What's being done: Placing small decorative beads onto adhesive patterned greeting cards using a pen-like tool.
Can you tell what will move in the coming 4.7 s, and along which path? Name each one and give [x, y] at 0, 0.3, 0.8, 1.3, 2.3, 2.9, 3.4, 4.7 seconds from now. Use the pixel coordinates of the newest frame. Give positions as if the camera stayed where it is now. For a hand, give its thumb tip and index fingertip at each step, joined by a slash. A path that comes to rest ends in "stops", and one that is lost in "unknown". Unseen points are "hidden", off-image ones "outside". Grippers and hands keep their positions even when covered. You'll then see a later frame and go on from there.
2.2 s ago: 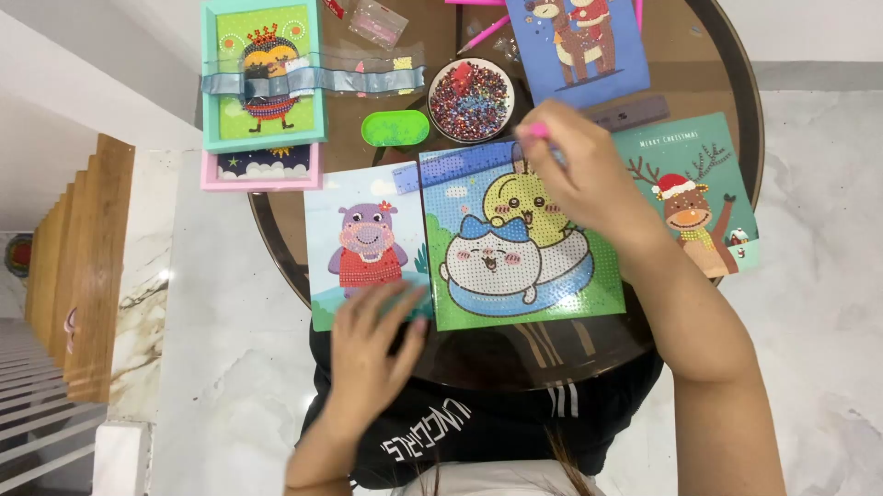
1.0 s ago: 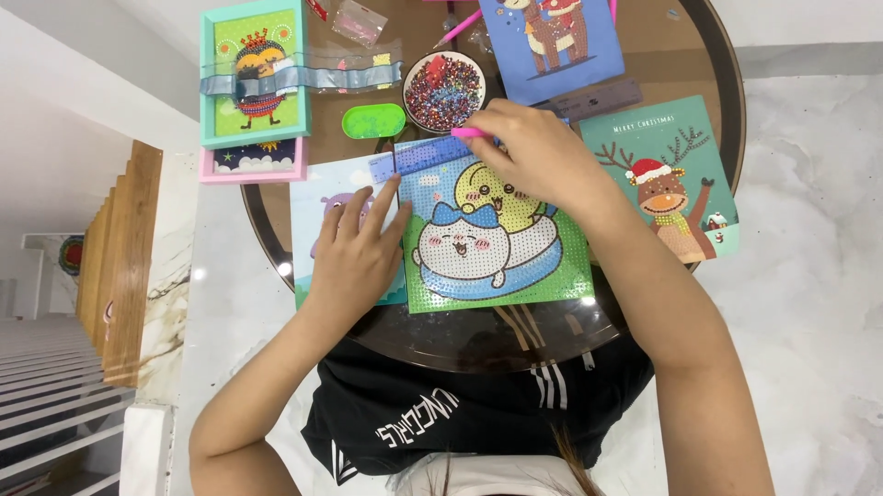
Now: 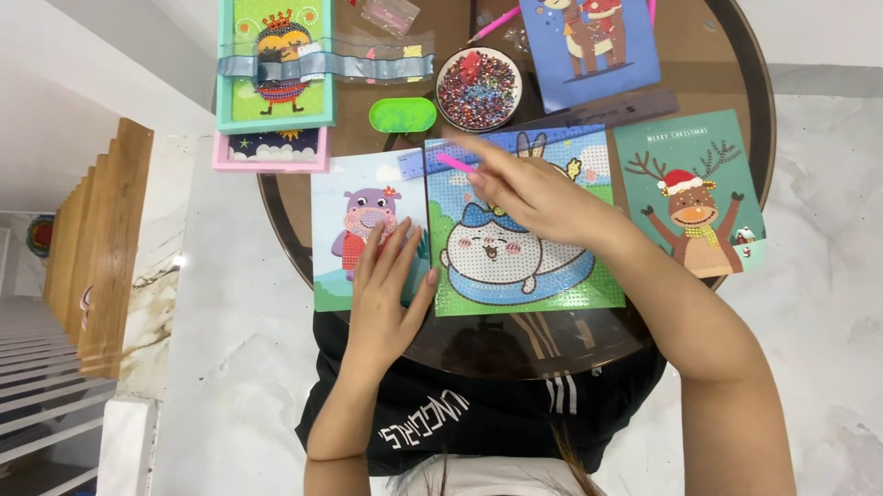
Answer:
pink applicator pen: [459, 165] [478, 166] [478, 203] [464, 217] [459, 228] [462, 226] [472, 203] [462, 220]
right hand: [480, 174]/[449, 140] [493, 167]/[455, 152] [463, 209]/[444, 203] [456, 233]/[446, 204] [470, 238]/[450, 221] [466, 234]/[453, 220] [459, 215]/[458, 199] [459, 232]/[449, 213]

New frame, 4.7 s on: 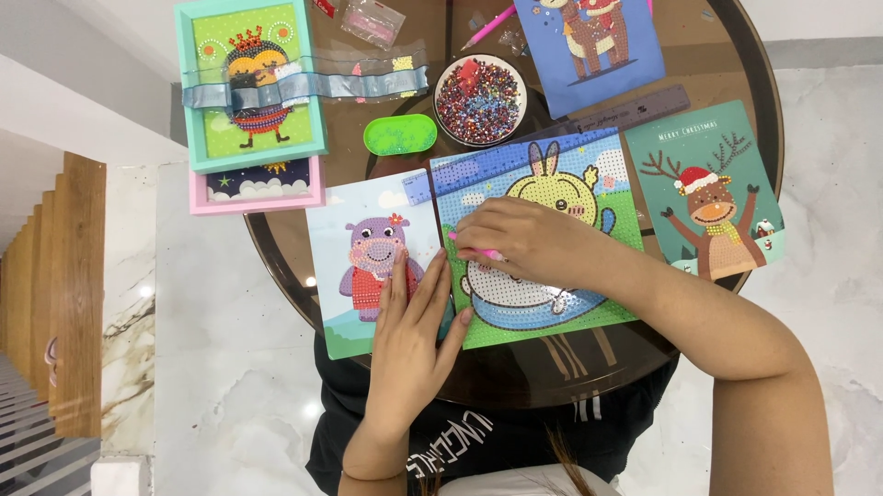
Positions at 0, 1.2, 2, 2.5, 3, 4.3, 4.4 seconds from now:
pink applicator pen: [477, 248] [500, 222] [552, 166] [548, 159] [561, 141] [564, 126] [563, 126]
left hand: [471, 312]/[447, 266] [468, 313]/[450, 265] [437, 278]/[444, 238] [451, 270]/[433, 237] [445, 272]/[421, 246] [434, 264]/[410, 243] [435, 267]/[411, 248]
right hand: [474, 260]/[462, 242] [488, 232]/[470, 221] [534, 168]/[512, 162] [532, 164]/[515, 159] [540, 144]/[530, 139] [544, 129]/[539, 125] [542, 130]/[537, 126]

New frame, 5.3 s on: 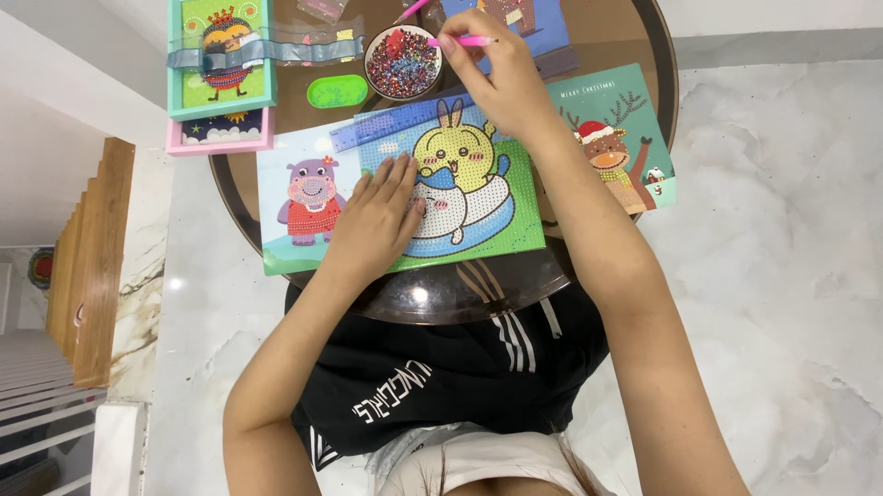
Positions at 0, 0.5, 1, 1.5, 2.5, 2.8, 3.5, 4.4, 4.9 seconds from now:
left hand: [422, 204]/[409, 162] [418, 196]/[399, 160] [417, 195]/[400, 162] [418, 191]/[407, 162] [418, 369]/[406, 387] [418, 489]/[422, 464] outside/[415, 478] outside/[406, 495] outside

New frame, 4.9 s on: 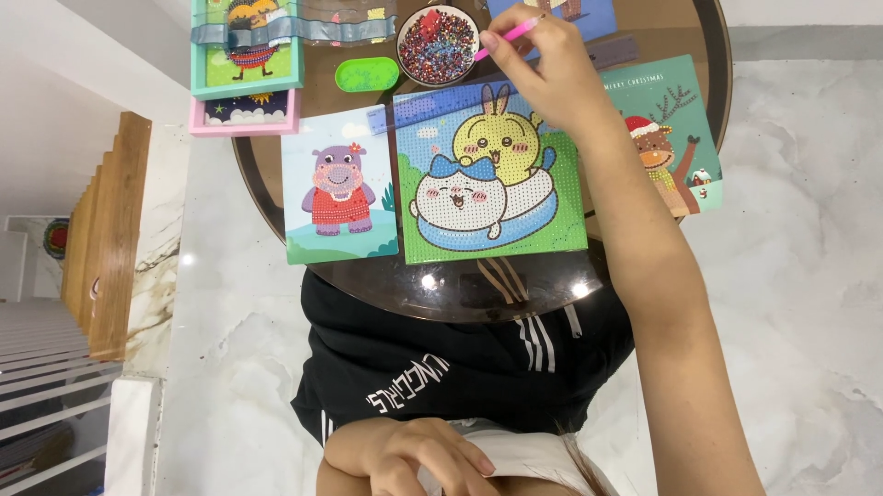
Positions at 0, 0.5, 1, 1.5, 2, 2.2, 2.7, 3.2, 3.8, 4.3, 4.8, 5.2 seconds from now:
pink applicator pen: [506, 39] [508, 37] [509, 38] [485, 58] [461, 56] outside outside [836, 168] [848, 73] outside [477, 6] [476, 7]
left hand: outside outside outside [368, 175]/[319, 154] [456, 53]/[443, 49] [447, 57]/[446, 41] [448, 121]/[441, 99] [402, 29]/[388, 32] [391, 35]/[381, 35] [392, 49]/[386, 34] [407, 58]/[404, 38] [412, 64]/[410, 42]
right hand: [486, 41]/[490, 42] [488, 40]/[489, 40] [488, 40]/[488, 41] [468, 62]/[481, 47] [471, 82]/[473, 55] [513, 30]/[507, 10] outside [779, 164]/[803, 188] [839, 70]/[767, 73] outside [470, 16]/[458, 16] [467, 21]/[454, 12]

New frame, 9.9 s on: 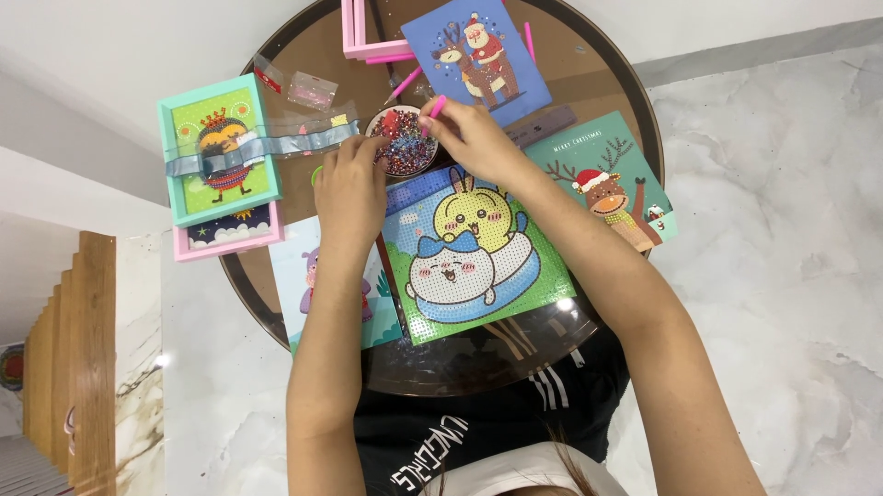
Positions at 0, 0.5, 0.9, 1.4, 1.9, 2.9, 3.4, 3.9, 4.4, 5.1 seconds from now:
pink applicator pen: [435, 112] [437, 109] [450, 90] [639, 108] [686, 190] [659, 205] [657, 205] [744, 170] [545, 137] [679, 220]
translucent blue ruler: [464, 165] [464, 165] [464, 165] [464, 165] [464, 165] [464, 165] [464, 165] [464, 165] [472, 160] [551, 148]
left hand: [382, 164]/[386, 145] [382, 164]/[386, 145] [378, 163]/[378, 143] [465, 194]/[466, 159] [597, 344]/[618, 300] [611, 335]/[616, 280] [611, 334]/[618, 278] [612, 334]/[619, 280] [602, 326]/[618, 283] [613, 325]/[621, 307]
right hand: [428, 120]/[419, 124] [432, 118]/[422, 116] [439, 92]/[433, 95] [630, 102]/[615, 100] [681, 178]/[663, 185] [640, 198]/[630, 214] [640, 199]/[628, 214] [750, 163]/[718, 181] [575, 144]/[541, 124] [663, 197]/[667, 189]

